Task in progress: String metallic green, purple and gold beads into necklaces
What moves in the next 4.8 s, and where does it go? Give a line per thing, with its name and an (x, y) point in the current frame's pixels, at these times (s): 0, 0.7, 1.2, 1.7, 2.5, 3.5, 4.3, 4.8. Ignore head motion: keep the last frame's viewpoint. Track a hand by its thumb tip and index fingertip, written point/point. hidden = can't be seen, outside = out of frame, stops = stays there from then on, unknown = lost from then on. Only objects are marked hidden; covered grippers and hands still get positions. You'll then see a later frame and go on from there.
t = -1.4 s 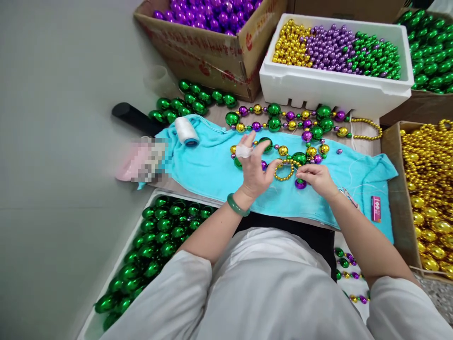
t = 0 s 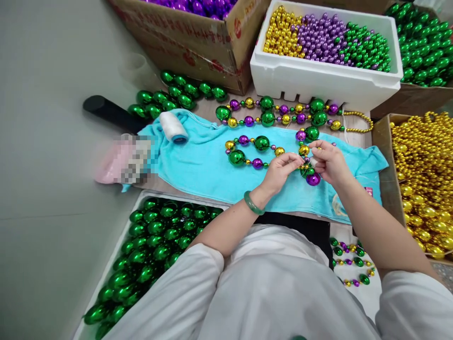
left hand: (304, 161)/(301, 165) (299, 157)/(293, 160) (303, 162)/(300, 165) (299, 170)/(301, 174) (302, 176)/(302, 179) (296, 168)/(297, 169) (297, 166)/(295, 168) (297, 169)/(298, 172)
right hand: (309, 149)/(311, 148) (304, 171)/(305, 169) (316, 162)/(317, 162) (313, 150)/(320, 154) (302, 152)/(306, 156) (302, 173)/(302, 177) (301, 164)/(296, 163) (300, 168)/(292, 167)

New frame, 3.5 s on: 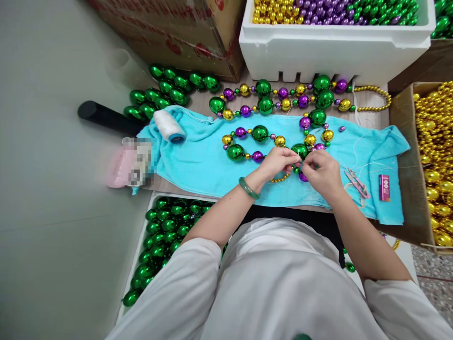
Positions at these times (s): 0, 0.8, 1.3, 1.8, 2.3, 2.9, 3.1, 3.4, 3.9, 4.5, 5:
left hand: (299, 159)/(300, 161) (299, 158)/(297, 160) (300, 160)/(301, 164) (297, 160)/(297, 164) (291, 164)/(290, 171) (300, 157)/(299, 161) (305, 161)/(305, 166) (306, 160)/(307, 164) (297, 153)/(300, 155) (303, 164)/(304, 164) (300, 171)/(309, 166)
right hand: (306, 165)/(305, 170) (304, 155)/(299, 154) (303, 160)/(294, 159) (308, 158)/(310, 160) (317, 145)/(325, 144) (309, 148)/(316, 150) (303, 147)/(309, 149) (298, 143)/(299, 140) (305, 165)/(301, 167) (309, 161)/(305, 163) (307, 156)/(302, 159)

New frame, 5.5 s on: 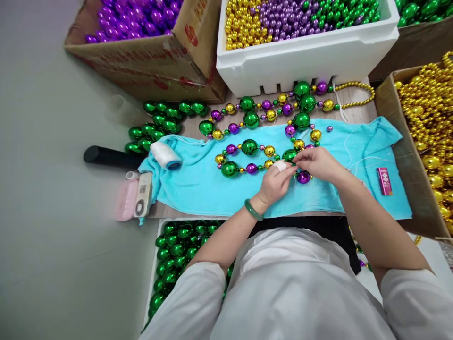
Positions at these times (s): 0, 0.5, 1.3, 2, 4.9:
green, purple and gold bead necklace: (268, 158) (270, 155) (269, 155) (269, 157) (268, 134)
left hand: (292, 172)/(298, 169) (286, 168)/(292, 166) (288, 171)/(297, 167) (280, 162)/(287, 167) (150, 141)/(196, 152)
right hand: (298, 163)/(292, 164) (288, 167)/(286, 166) (292, 171)/(293, 169) (298, 156)/(306, 159) unknown

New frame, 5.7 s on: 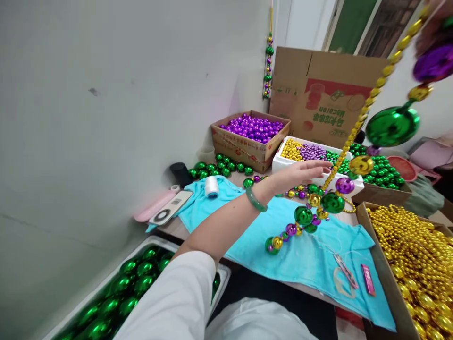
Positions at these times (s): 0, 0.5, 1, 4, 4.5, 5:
green, purple and gold bead necklace: (327, 203) (332, 215) (316, 223) hidden (307, 208) (304, 214)
left hand: (322, 170)/(332, 168) (297, 173)/(298, 181) (295, 186)/(291, 194) unknown

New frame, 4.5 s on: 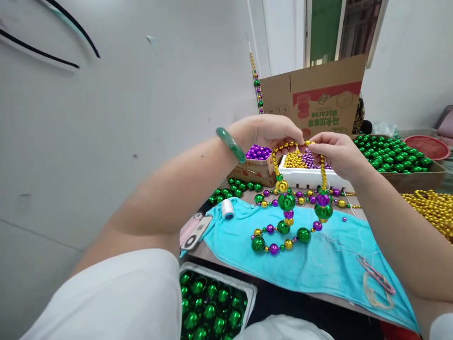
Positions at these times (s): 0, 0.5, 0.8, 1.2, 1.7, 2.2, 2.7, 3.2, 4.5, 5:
green, purple and gold bead necklace: (292, 208) (294, 214) (295, 213) (292, 212) (311, 235) (309, 224) (287, 230) (287, 226) stops
left hand: (304, 145)/(300, 152) (302, 169)/(302, 174) (308, 158)/(305, 166) (287, 159)/(286, 166) (284, 237)/(282, 220) (256, 205)/(254, 213) (275, 216)/(277, 210) (321, 235)/(327, 224) (317, 231)/(321, 230) (318, 231)/(320, 233)
right hand: (304, 148)/(307, 148) (311, 168)/(311, 169) (305, 189)/(303, 179) (309, 207)/(309, 203) (329, 224)/(335, 225) (359, 202)/(361, 207) (332, 245)/(329, 238) (326, 230)/(325, 231) (324, 233)/(320, 229) (323, 236)/(323, 233)

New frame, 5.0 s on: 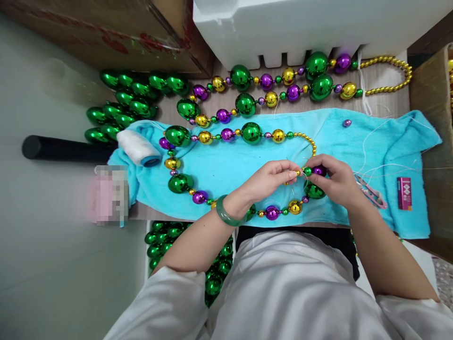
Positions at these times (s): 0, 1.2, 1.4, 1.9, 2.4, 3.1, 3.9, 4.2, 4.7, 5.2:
thin metal beading needle: hidden hidden hidden hidden (360, 158) (337, 143) (333, 197) (325, 197) (317, 194) (333, 171)
left hand: (299, 175)/(302, 175) (292, 160)/(292, 164) (297, 159)/(296, 164) (294, 160)/(293, 165) (301, 163)/(301, 167) (315, 166)/(315, 173) (299, 155)/(302, 159) (299, 158)/(301, 169) (300, 158)/(303, 167) (305, 159)/(308, 169)
right hand: (307, 175)/(307, 171) (385, 181)/(380, 182) (368, 174)/(360, 174) (340, 162)/(336, 166) (371, 170)/(363, 161) (318, 166)/(315, 162) (331, 184)/(322, 165) (321, 194)/(310, 170) (322, 196)/(310, 167) (319, 179)/(316, 176)

